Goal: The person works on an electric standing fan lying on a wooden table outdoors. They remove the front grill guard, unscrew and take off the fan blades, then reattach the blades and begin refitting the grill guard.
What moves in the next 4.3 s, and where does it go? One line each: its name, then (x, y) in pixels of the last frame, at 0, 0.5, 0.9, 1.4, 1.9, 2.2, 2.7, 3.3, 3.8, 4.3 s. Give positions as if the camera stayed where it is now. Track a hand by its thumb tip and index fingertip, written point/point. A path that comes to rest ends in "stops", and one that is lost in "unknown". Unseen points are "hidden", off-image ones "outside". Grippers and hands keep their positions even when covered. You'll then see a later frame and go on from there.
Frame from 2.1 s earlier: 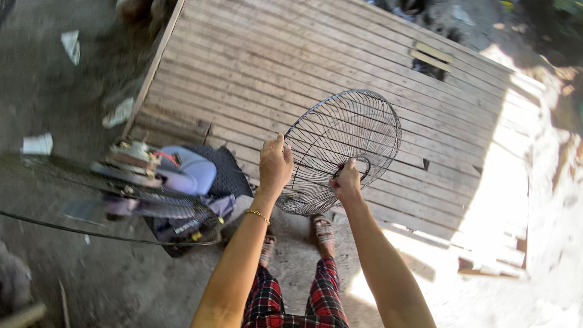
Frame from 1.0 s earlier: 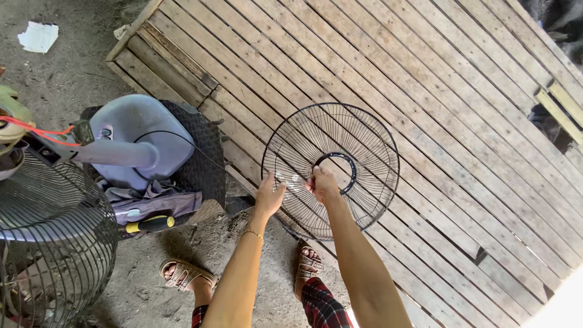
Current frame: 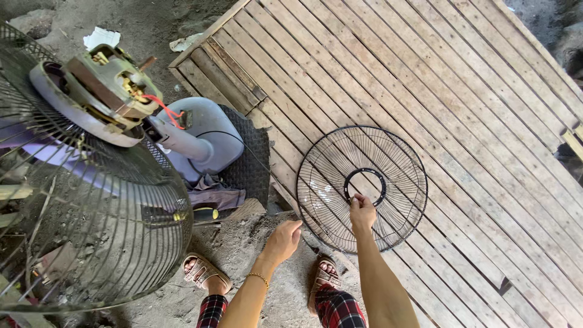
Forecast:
lavender plastic fan blades: (64, 162) (64, 162) (64, 162) (64, 162) (79, 139) (131, 158) (130, 169) (153, 178) (161, 191) (166, 198)
left hand: (304, 226)/(305, 216) (256, 233)/(258, 221) (139, 228)/(146, 214) (84, 171)/(91, 152) (109, 146)/(109, 94) (141, 154)/(162, 131) (143, 165)/(169, 150) (164, 175)/(186, 164) (170, 188)/(190, 180) (174, 190)/(192, 183)
right hand: (353, 193)/(354, 189) (314, 190)/(318, 191) (225, 179)/(231, 177) (213, 203)/(209, 202) (176, 214)/(169, 221) (137, 166)/(141, 171) (113, 170)/(132, 179) (151, 166)/(152, 186) (145, 175)/(171, 195) (155, 182)/(169, 207)

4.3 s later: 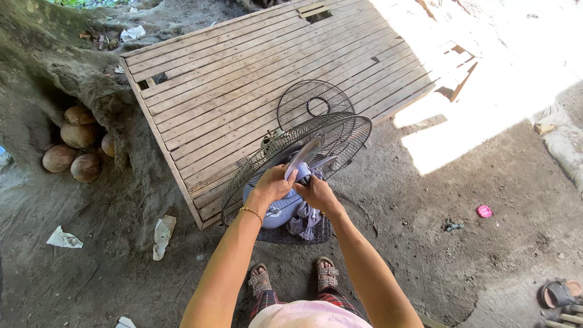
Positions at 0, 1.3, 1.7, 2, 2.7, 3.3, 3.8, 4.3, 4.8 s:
black ribbed blade lock nut: (306, 180) (307, 181) (309, 183) (314, 186) (313, 185) (315, 183) (314, 187) (321, 189) (326, 187)
right hand: (289, 183)/(303, 188) (310, 170)/(301, 178) (311, 169)/(300, 172) (313, 169)/(309, 174) (313, 170)/(311, 176) (303, 176)/(312, 172) (328, 173)/(305, 185) (317, 169)/(309, 177) (304, 181)/(317, 177)

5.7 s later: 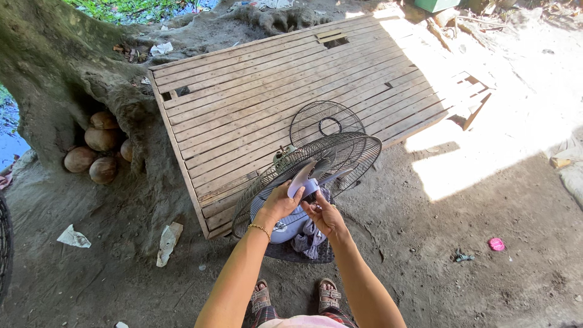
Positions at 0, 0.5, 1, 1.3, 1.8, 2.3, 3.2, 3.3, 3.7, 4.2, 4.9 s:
right hand: (318, 186)/(307, 191) (316, 185)/(309, 190) (302, 195)/(315, 192) (308, 191)/(314, 188) (315, 187)/(304, 190) (310, 186)/(311, 192) (324, 187)/(300, 200) (319, 181)/(298, 192) (317, 181)/(301, 187) (305, 189)/(309, 189) (300, 200)/(300, 199)

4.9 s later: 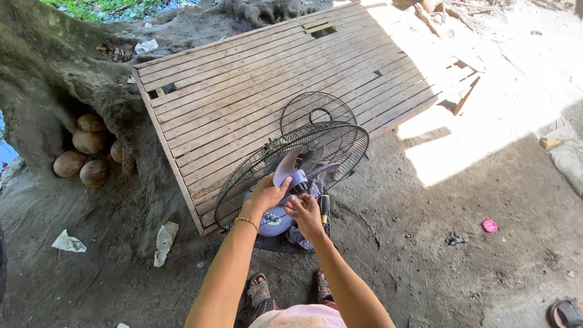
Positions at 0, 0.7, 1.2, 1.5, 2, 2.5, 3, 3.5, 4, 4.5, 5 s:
right hand: (294, 192)/(294, 191) (304, 174)/(293, 181) (296, 185)/(303, 180) (312, 175)/(283, 187) (315, 175)/(302, 180) (305, 171)/(309, 180) (306, 178)/(303, 184) (303, 176)/(307, 178) (296, 184)/(307, 177) (304, 175)/(308, 179) (315, 180)/(303, 183)

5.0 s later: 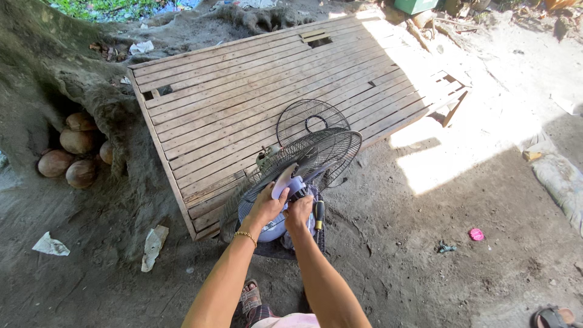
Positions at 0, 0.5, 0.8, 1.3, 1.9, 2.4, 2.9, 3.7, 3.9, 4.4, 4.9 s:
right hand: (313, 187)/(301, 190) (312, 183)/(295, 193) (294, 187)/(299, 181) (286, 198)/(302, 191) (300, 187)/(297, 192) (282, 199)/(300, 187) (288, 192)/(297, 194) (282, 205)/(296, 190) (284, 203)/(298, 188) (296, 187)/(294, 197) (283, 201)/(297, 186)

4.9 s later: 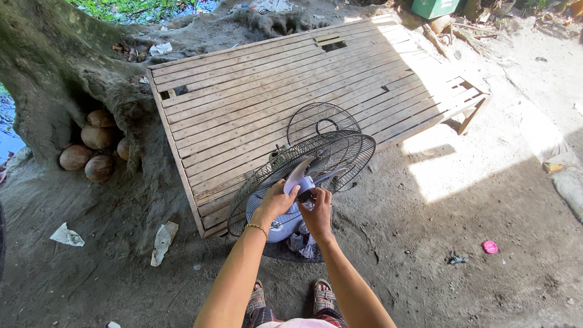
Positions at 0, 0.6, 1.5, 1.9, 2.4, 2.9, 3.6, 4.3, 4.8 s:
left hand: (299, 185)/(295, 183) (299, 184)/(294, 180) (298, 188)/(293, 185) (297, 189)/(293, 186) (296, 188)/(291, 186) (291, 180)/(288, 178) (284, 182)/(282, 179) (281, 184)/(278, 182) (280, 187)/(274, 184)
right hand: (297, 200)/(312, 186) (318, 187)/(298, 202) (313, 190)/(309, 200) (295, 207)/(312, 191) (300, 194)/(311, 191) (304, 195)/(315, 187) (302, 191)/(311, 186) (308, 191)/(306, 194) (285, 198)/(306, 183)

